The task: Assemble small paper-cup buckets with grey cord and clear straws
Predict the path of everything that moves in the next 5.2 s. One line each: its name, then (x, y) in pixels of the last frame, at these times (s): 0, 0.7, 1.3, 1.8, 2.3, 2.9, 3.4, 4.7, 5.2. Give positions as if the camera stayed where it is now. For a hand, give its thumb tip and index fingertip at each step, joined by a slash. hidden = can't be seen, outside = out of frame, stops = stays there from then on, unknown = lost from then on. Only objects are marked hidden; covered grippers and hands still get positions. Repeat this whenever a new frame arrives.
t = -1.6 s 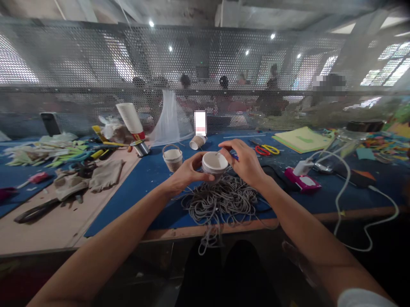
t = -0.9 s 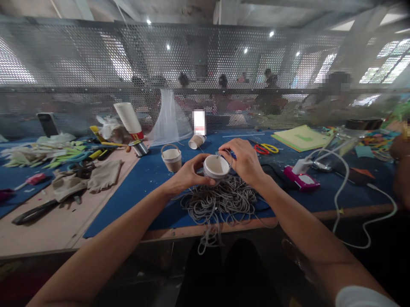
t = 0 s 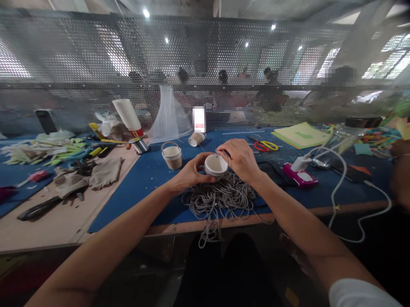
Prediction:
left hand: (216, 180)/(217, 156) (215, 182)/(214, 159) (214, 182)/(215, 159) (213, 181)/(216, 160) (211, 161)/(215, 158) (215, 159)/(215, 159) stops

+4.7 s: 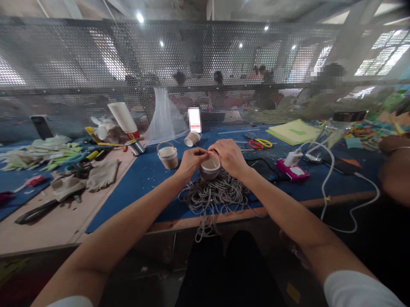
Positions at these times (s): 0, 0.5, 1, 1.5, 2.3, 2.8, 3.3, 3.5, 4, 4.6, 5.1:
left hand: (210, 156)/(210, 155) (210, 157)/(209, 156) (209, 157)/(209, 156) (209, 154)/(210, 157) (205, 159)/(211, 155) (207, 165)/(214, 156) (211, 172)/(215, 156) stops

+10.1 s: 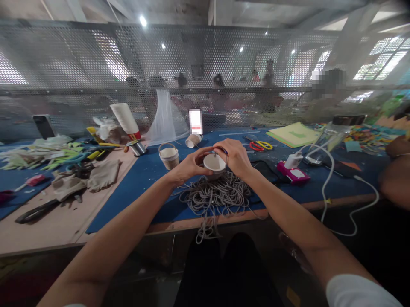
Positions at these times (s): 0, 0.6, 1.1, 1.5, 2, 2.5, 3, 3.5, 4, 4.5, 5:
brown paper cup with white inside: (215, 166) (214, 166) (214, 166) (214, 166) (213, 166) (213, 167) (213, 167) (213, 167) (205, 162) stops
short grey cord piece: (225, 153) (225, 153) (224, 154) (223, 153) (222, 154) (221, 153) (216, 152) (212, 150) (208, 148) stops
left hand: (213, 174)/(216, 149) (213, 173)/(216, 150) (214, 174)/(217, 154) (214, 174)/(217, 155) (208, 159)/(215, 156) (214, 156)/(215, 155) (214, 156)/(214, 156) (211, 157)/(211, 157) (201, 152)/(202, 151) stops

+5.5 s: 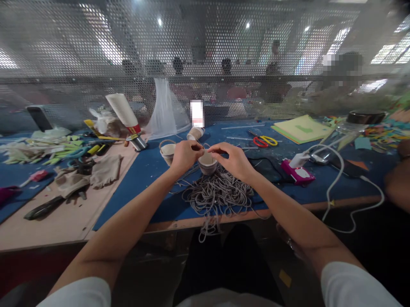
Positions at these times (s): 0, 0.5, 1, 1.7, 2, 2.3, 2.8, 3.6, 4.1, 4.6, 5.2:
left hand: (203, 151)/(204, 151) (202, 151)/(204, 151) (203, 151)/(204, 152) (204, 152)/(205, 152) (203, 152)/(205, 152) (203, 152)/(205, 152) (202, 151)/(206, 152) (209, 169)/(209, 160) (211, 167)/(210, 164) stops
right hand: (214, 155)/(208, 153) (213, 164)/(208, 161) (214, 164)/(208, 160) (214, 165)/(207, 160) (214, 164)/(207, 159) (215, 165)/(208, 159) (215, 165)/(208, 160) (213, 165)/(204, 161) (213, 166)/(210, 164) (214, 165)/(208, 162) (212, 165)/(204, 159)

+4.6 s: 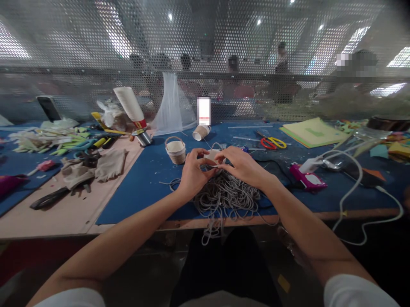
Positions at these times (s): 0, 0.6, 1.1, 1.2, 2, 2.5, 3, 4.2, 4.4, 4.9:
brown paper cup with white inside: (213, 159) (213, 158) (213, 159) (213, 158) (212, 158) (213, 157) (212, 156) (213, 157) (215, 158) (220, 164)
short grey cord piece: (216, 146) (215, 146) (214, 145) (214, 145) (216, 144) (217, 145) (216, 143) (217, 145) (222, 146) (225, 153)
left hand: (217, 168)/(216, 166) (216, 168)/(216, 167) (216, 169)/(217, 167) (216, 169)/(217, 167) (215, 168)/(217, 166) (214, 169)/(217, 167) (213, 168)/(217, 165) (212, 168)/(216, 167) (213, 168)/(216, 168) (218, 173)/(221, 175)
right hand: (221, 165)/(216, 162) (219, 166)/(212, 158) (221, 162)/(210, 153) (221, 162)/(212, 153) (221, 163)/(211, 158) (220, 163)/(211, 159) (221, 162)/(211, 157) (224, 159)/(214, 151) (231, 150)/(222, 139) (226, 153)/(223, 153)

